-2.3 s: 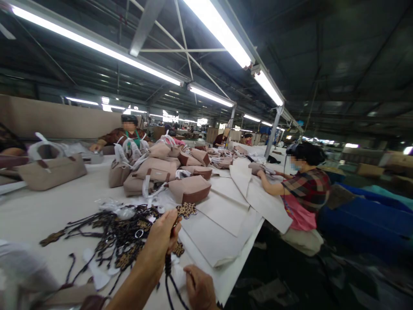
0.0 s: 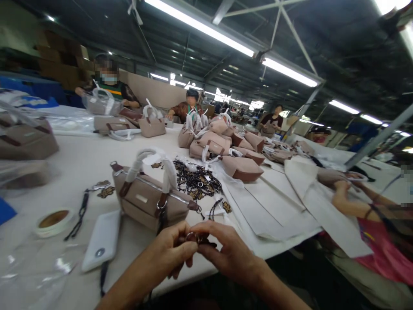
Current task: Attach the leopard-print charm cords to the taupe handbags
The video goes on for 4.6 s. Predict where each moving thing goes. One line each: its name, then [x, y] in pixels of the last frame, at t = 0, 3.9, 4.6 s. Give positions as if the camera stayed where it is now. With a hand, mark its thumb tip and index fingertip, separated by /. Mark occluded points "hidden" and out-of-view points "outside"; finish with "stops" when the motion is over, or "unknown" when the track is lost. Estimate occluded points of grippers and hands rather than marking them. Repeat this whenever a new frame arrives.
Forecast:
leopard-print bear charm with black cord: [196, 241] [224, 198] [212, 207]
left hand: [197, 245]/[195, 246] [222, 192]/[219, 201] [211, 196]/[211, 206]
right hand: [199, 246]/[189, 236] [229, 200]/[223, 190] [217, 214]/[214, 199]

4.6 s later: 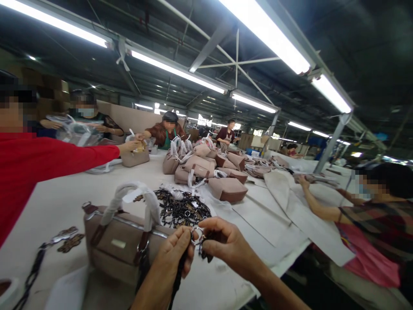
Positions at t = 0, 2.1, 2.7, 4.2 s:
leopard-print bear charm with black cord: [197, 239] [200, 280] outside hidden
leopard-print bear charm with black cord: [45, 248] [45, 248] [45, 248] [41, 267]
left hand: [195, 227]/[196, 238] [190, 269]/[186, 274] [137, 291]/[138, 302] unknown
right hand: [202, 247]/[199, 230] [189, 267]/[188, 264] [147, 303]/[144, 305] [48, 241]/[58, 236]

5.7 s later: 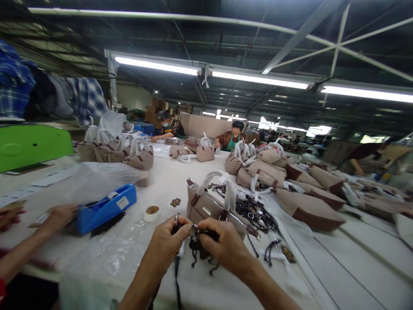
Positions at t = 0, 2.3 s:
leopard-print bear charm with black cord: [203, 245] [262, 238]
right hand: [203, 237]/[194, 233] [249, 225]/[242, 217]

